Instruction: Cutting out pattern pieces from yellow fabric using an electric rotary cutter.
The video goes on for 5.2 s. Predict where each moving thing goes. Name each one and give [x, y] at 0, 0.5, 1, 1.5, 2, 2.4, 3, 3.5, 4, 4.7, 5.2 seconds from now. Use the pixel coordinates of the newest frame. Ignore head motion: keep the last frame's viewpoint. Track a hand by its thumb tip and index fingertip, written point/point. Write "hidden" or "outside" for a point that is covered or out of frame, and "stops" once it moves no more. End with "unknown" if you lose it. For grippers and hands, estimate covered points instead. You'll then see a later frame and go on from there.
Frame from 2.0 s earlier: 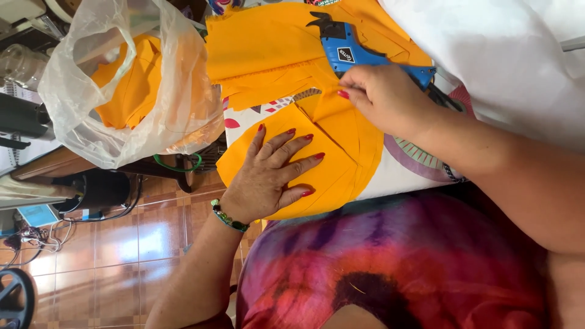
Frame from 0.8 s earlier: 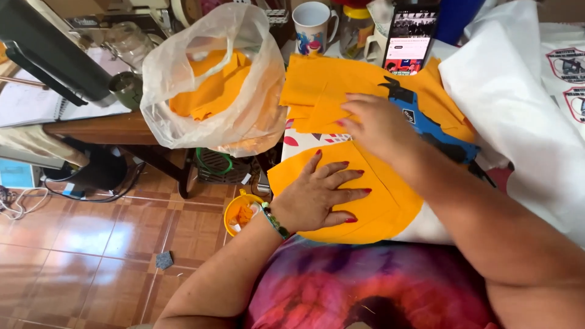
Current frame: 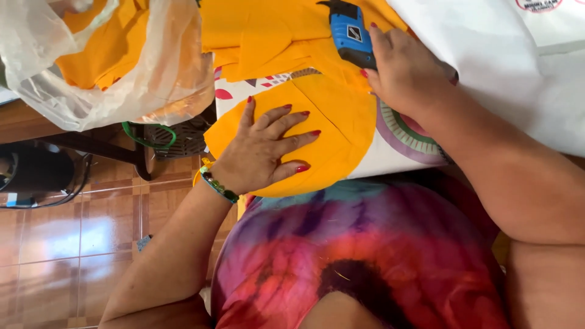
blue and black electric cutter: [362, 53] [424, 142] [428, 185] [424, 184] [417, 185] [419, 185] [420, 183] [420, 184] [413, 179] [405, 171] [398, 166]
right hand: [367, 72]/[373, 26] [451, 174]/[441, 156] [453, 217]/[452, 173] [450, 206]/[445, 178] [440, 220]/[439, 177] [443, 221]/[439, 182] [445, 219]/[438, 173] [445, 220]/[440, 175] [437, 214]/[435, 174] [428, 205]/[428, 173] [420, 198]/[419, 169]

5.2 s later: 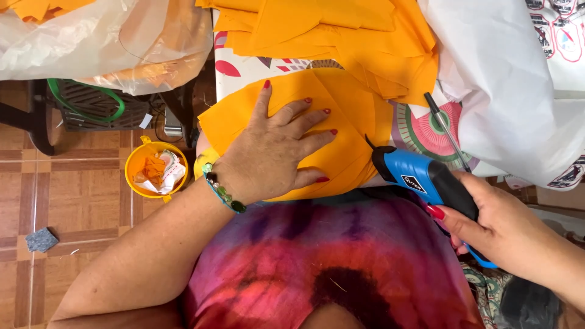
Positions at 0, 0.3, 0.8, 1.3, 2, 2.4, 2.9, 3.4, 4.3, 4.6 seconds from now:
blue and black electric cutter: [433, 184] [431, 180] [423, 172] [416, 163] [403, 148] [394, 135] [384, 119] [372, 100] [429, 28] [385, 41]
right hand: [437, 214]/[431, 184] [432, 210]/[430, 192] [427, 203]/[421, 167] [420, 193]/[414, 162] [408, 176]/[405, 160] [397, 165]/[396, 144] [389, 147]/[387, 126] [374, 131]/[375, 119] [408, 67]/[442, 9] [373, 71]/[397, 17]

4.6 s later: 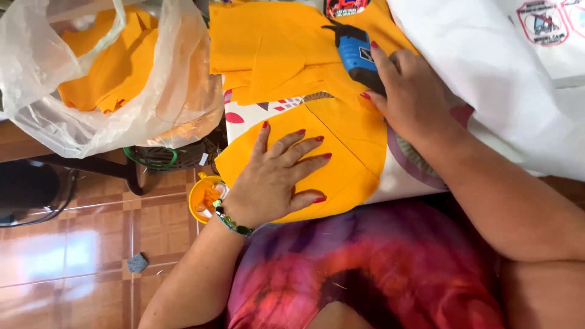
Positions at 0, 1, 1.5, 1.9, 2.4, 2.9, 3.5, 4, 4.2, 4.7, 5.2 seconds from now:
blue and black electric cutter: [367, 69] [379, 76] stops
rounded yellow fabric pattern piece: [302, 163] [302, 163] [302, 163] [302, 163] [302, 163] [302, 163] [302, 163] [302, 163] [302, 163] [302, 163] [295, 176]
yellow fabric scrap: [277, 66] [277, 66] [277, 66] [277, 66] [277, 66] [269, 78] [201, 130] [199, 212] [196, 210] [205, 200] [205, 200]
narrow yellow fabric scrap: [361, 128] [340, 104] [269, 54] [267, 65] [266, 62] [276, 63] [209, 114] [197, 205] [198, 205] [209, 195] [209, 195]
left hand: [324, 200]/[328, 158] [327, 199]/[331, 157] [325, 200]/[330, 158] [324, 198]/[328, 158] [286, 154]/[288, 138] [281, 75]/[256, 78] [201, 130]/[192, 136] [196, 209]/[194, 212] [196, 202]/[194, 210] [204, 196]/[204, 198] [314, 175]/[303, 156]
right hand: [368, 94]/[375, 46] [358, 107]/[351, 98] [283, 63]/[275, 53] [278, 104]/[262, 70] [281, 121]/[278, 102] [283, 120]/[281, 108] [288, 125]/[281, 110] [286, 119]/[277, 108] unknown

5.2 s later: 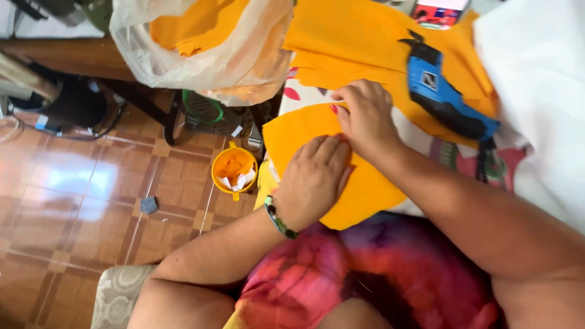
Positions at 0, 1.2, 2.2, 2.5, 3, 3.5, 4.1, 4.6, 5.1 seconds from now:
blue and black electric cutter: [443, 99] [443, 99] [459, 155] [472, 201] [464, 194] [473, 202] [474, 196] [451, 186] [453, 194]
left hand: [352, 164]/[347, 144] [340, 159]/[356, 155] [341, 163]/[354, 161] [341, 164]/[353, 161] [341, 163]/[354, 162] [340, 162]/[353, 162] [340, 163]/[354, 162] [342, 163]/[356, 160] [341, 160]/[358, 158]
right hand: [337, 107]/[336, 95] [396, 147]/[371, 135] [473, 193]/[480, 176] [487, 229]/[479, 210] [478, 221]/[470, 194] [488, 229]/[480, 213] [485, 221]/[480, 210] [473, 214]/[469, 205] [482, 225]/[478, 216]

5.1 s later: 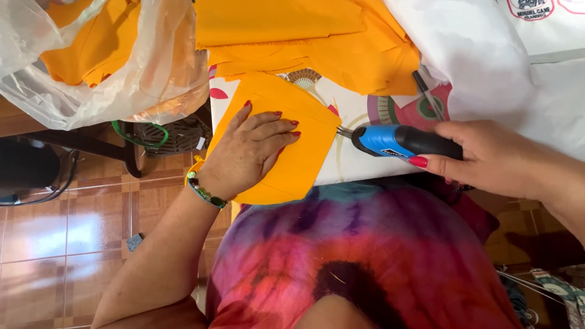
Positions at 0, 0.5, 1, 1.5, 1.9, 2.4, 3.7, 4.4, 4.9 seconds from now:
blue and black electric cutter: [404, 142] [400, 139] [400, 135] [394, 139] [396, 137] [395, 137] [395, 129] [392, 127] [391, 125]
left hand: [281, 143]/[298, 136] [282, 143]/[298, 138] [281, 144]/[299, 138] [281, 148]/[302, 140] [273, 154]/[303, 141] [291, 166]/[301, 144] [294, 169]/[298, 139] [293, 169]/[300, 141] [288, 165]/[301, 141]
right hand: [428, 164]/[425, 156] [419, 163]/[428, 161] [419, 158]/[427, 156] [415, 160]/[427, 162] [416, 158]/[420, 155] [416, 160]/[419, 149] [410, 149]/[411, 136] [407, 148]/[412, 137] [407, 146]/[418, 137]

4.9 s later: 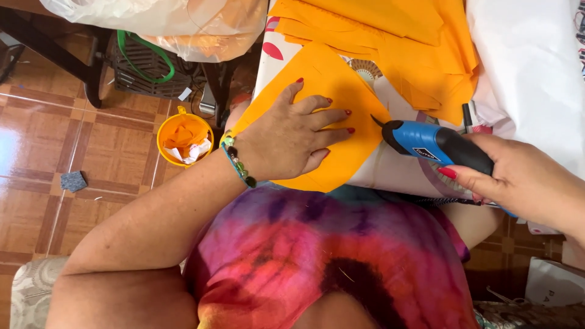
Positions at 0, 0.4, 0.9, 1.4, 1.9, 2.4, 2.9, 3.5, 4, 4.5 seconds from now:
blue and black electric cutter: [438, 146] [438, 144] [434, 140] [430, 137] [424, 132] [423, 129] [418, 127] [409, 121] [396, 110] [382, 94]
left hand: [329, 153]/[349, 133] [334, 146]/[353, 134] [330, 155]/[364, 136] [330, 156]/[365, 137] [334, 152]/[366, 137] [335, 157]/[358, 135] stops
right hand: [451, 171]/[458, 166] [449, 171]/[456, 161] [446, 169]/[449, 154] [443, 166]/[443, 147] [436, 161]/[439, 150] [433, 157]/[440, 154] [428, 156]/[431, 145] [417, 146]/[426, 142] [404, 138]/[412, 131] [386, 121]/[399, 114]

